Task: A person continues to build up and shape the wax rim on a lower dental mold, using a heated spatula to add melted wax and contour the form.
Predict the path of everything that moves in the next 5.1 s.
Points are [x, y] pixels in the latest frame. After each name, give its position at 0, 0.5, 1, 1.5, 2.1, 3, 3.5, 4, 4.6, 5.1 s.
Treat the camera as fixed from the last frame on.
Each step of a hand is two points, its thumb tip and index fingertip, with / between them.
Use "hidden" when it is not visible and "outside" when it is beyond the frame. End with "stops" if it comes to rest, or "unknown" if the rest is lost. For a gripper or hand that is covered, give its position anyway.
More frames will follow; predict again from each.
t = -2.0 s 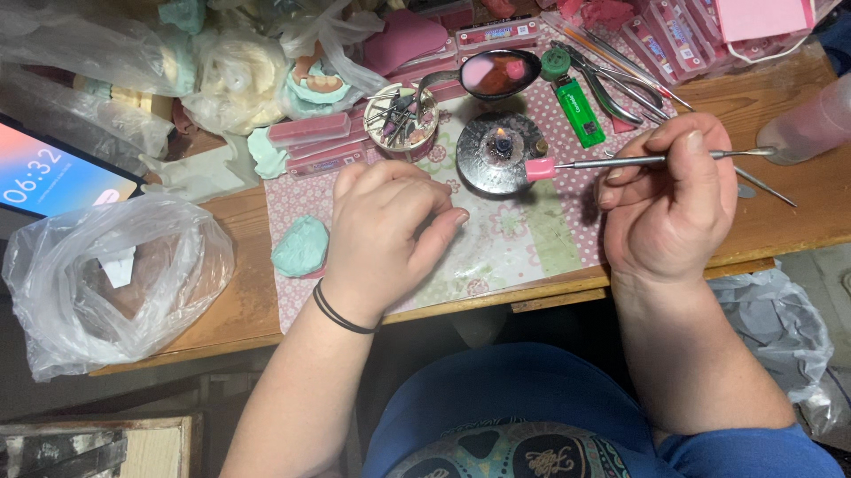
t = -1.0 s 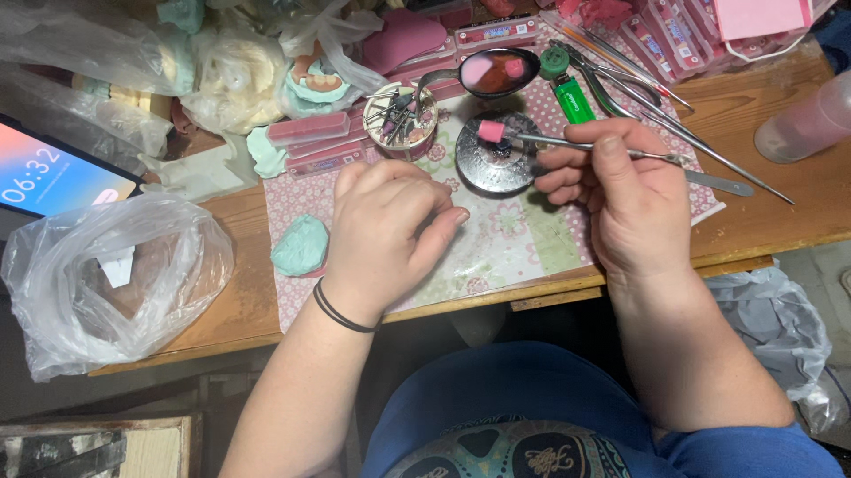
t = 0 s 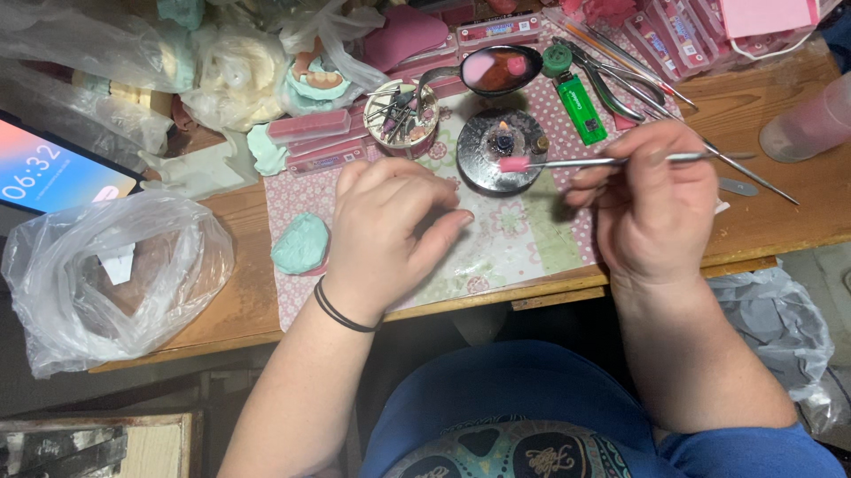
metal wax spatula: [625, 161] [574, 199] [577, 193] [641, 158] [614, 171] [631, 163] stops
small pink wax piece: [512, 165] [463, 222] [470, 232] [440, 219] [449, 213] [482, 234] [471, 248] [470, 254] [489, 235] [484, 239]
left hand: [470, 213]/[448, 208] [478, 241]/[474, 193] [477, 241]/[484, 212] [458, 218]/[453, 203] [462, 212]/[457, 198] [496, 254]/[496, 201] [491, 244]/[482, 233] [488, 245]/[473, 246] [495, 239]/[495, 214] [497, 241]/[497, 220]
right hand: [648, 144]/[618, 152] [584, 195]/[554, 190] [588, 183]/[559, 187] [673, 135]/[628, 149] [621, 177]/[622, 175] [491, 233]/[476, 236] [483, 239]/[472, 246] [481, 246]/[472, 250] [490, 240]/[488, 233] [496, 235]/[494, 243]

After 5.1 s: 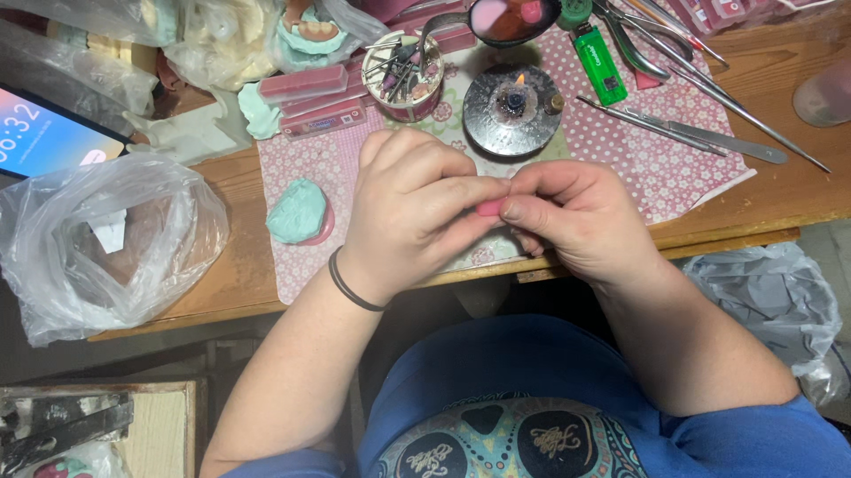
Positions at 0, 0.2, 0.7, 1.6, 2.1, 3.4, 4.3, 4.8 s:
small pink wax piece: [489, 207] [487, 212] [495, 200] [496, 195] [501, 203] [418, 203] [423, 203] [418, 207]
left hand: [504, 208]/[504, 186] [505, 208]/[503, 195] [504, 203]/[509, 168] [492, 198]/[483, 193] [503, 208]/[487, 201] [435, 231]/[391, 138] [433, 228]/[387, 133] [434, 228]/[379, 131]
right hand: [503, 203]/[500, 212] [496, 208]/[502, 224] [508, 198]/[495, 196] [501, 216]/[499, 184] [500, 213]/[501, 192] [421, 201]/[430, 192] [420, 204]/[426, 197] [417, 202]/[431, 199]

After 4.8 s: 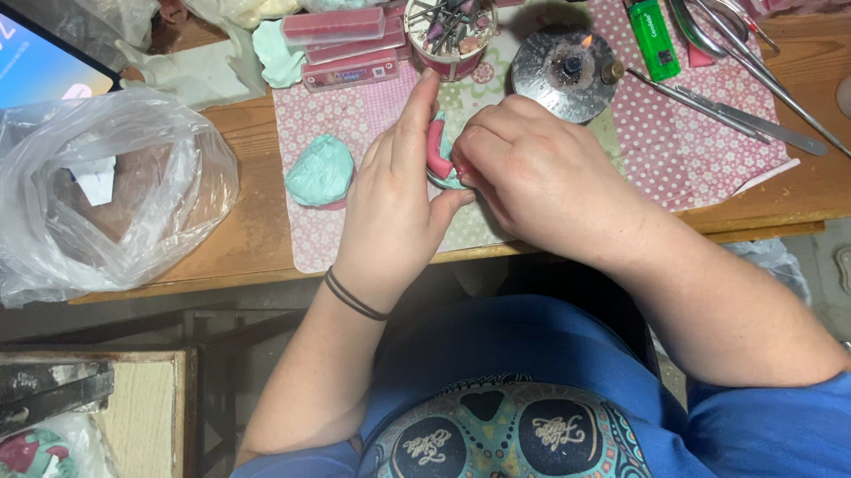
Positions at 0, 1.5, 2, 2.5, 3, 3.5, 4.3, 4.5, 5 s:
small pink wax piece: [460, 173] [471, 166] [467, 168] [473, 167] [471, 188] [272, 189] [213, 212] [215, 213] [221, 214]
green lower dental mold with pink wax rim: [443, 157] [453, 156] [449, 155] [450, 158] [451, 178] [242, 197] [186, 222] stops
green upper dental mold with pink wax palate: [319, 171] [319, 171] [319, 171] [319, 171] [319, 171] [319, 171] [399, 127] [463, 116] [467, 109]
left hand: [467, 199]/[428, 83] [468, 199]/[417, 75] [469, 198]/[419, 79] [470, 199]/[417, 79] [484, 223]/[384, 103] [295, 233]/[150, 163] [235, 252]/[110, 203] [238, 252]/[111, 204] [244, 250]/[118, 206]
right hand: [461, 167]/[475, 164] [476, 168]/[472, 147] [478, 165]/[484, 160] [480, 174]/[464, 136] [501, 185]/[510, 116] [383, 161]/[352, 92] [392, 114]/[381, 93] [435, 104]/[472, 84] [452, 127]/[479, 93]

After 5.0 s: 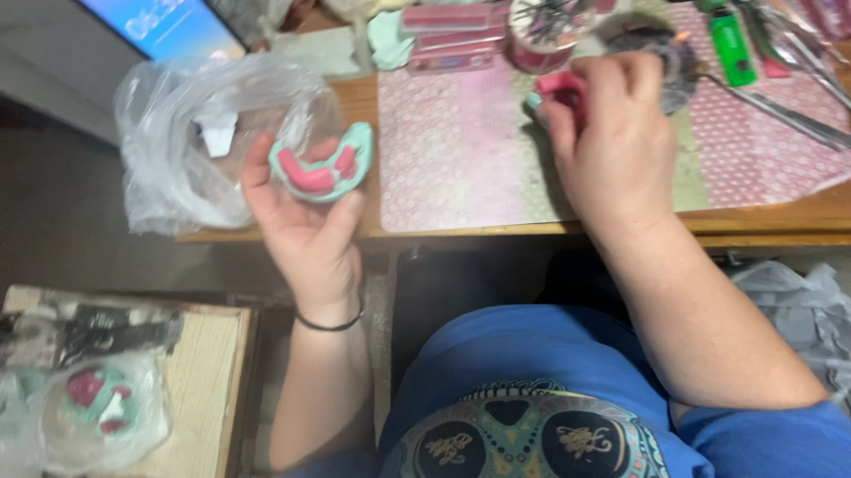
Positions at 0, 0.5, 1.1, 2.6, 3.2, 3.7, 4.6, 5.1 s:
small pink wax piece: [346, 161] [360, 139] [482, 77] [496, 91] [506, 83] [503, 78] stops
green lower dental mold with pink wax rim: [320, 166] [343, 141] [469, 82] [480, 93] [470, 97] [474, 98] [467, 100] [464, 97]
plastic alcohol torch bottle: outside outside [833, 97] [552, 155] [566, 151] [534, 166] [547, 164] [545, 163]
left hand: [360, 194]/[267, 143] [375, 167]/[291, 108] [484, 122]/[424, 45] [496, 140]/[431, 45] [509, 141]/[425, 60] [517, 133]/[436, 80] [515, 127]/[428, 87] [513, 124]/[426, 90]
right hand: [546, 109]/[578, 77] outside [786, 129]/outside [535, 188]/[582, 115] [541, 193]/[602, 109] [515, 203]/[560, 126] [527, 195]/[571, 131] [526, 201]/[568, 125]

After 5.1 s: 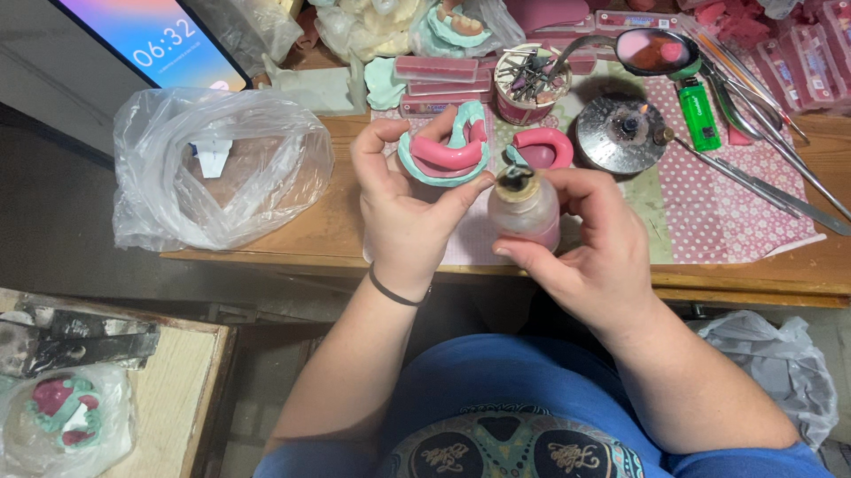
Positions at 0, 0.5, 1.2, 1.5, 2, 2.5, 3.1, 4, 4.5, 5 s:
small pink wax piece: [477, 131] [474, 131] [478, 131] [483, 135] [485, 135] [484, 134] [485, 135] [492, 143] [488, 143] [488, 153]
plastic alcohol torch bottle: [524, 210] [539, 201] [541, 202] [533, 208] [533, 210] [545, 205] [554, 203] [522, 213] [552, 200] [548, 197]
left hand: [490, 176]/[410, 139] [487, 179]/[408, 139] [489, 179]/[412, 136] [494, 180]/[418, 134] [495, 181]/[420, 137] [495, 179]/[420, 135] [496, 180]/[419, 134] [498, 186]/[431, 141] [493, 188]/[423, 134] [485, 198]/[422, 124]
right hand: [500, 247]/[543, 180] [514, 238]/[564, 173] [515, 240]/[567, 170] [509, 248]/[557, 176] [509, 253]/[555, 179] [518, 246]/[568, 174] [525, 247]/[578, 175] [500, 256]/[542, 175] [526, 242]/[576, 171] [523, 237]/[568, 172]

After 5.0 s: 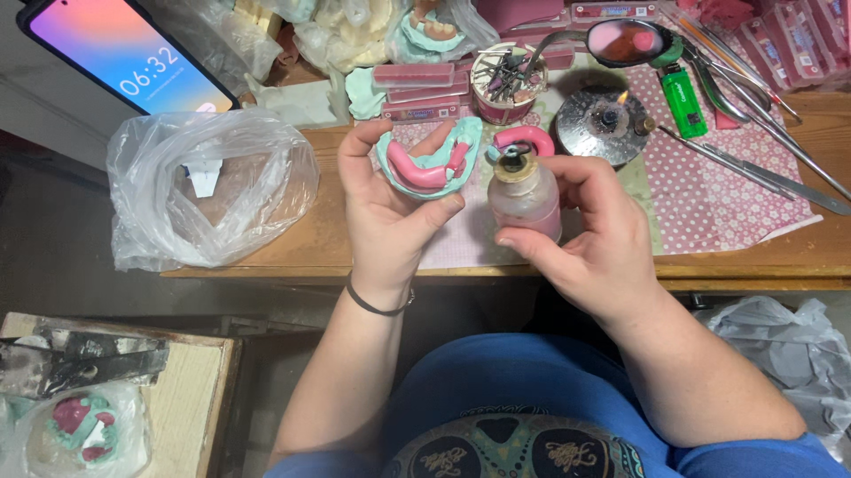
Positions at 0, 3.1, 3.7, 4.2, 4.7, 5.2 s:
small pink wax piece: [457, 158] [319, 164] [199, 231] [247, 212] [298, 188] [336, 184]
green lower dental mold with pink wax rim: [428, 162] [309, 172] [186, 240] [226, 222] [271, 198] [306, 174]
left hand: [458, 202]/[390, 134] [337, 201]/[269, 151] [204, 271]/[133, 216] [256, 250]/[174, 201] [273, 224]/[225, 173] [316, 197]/[276, 144]

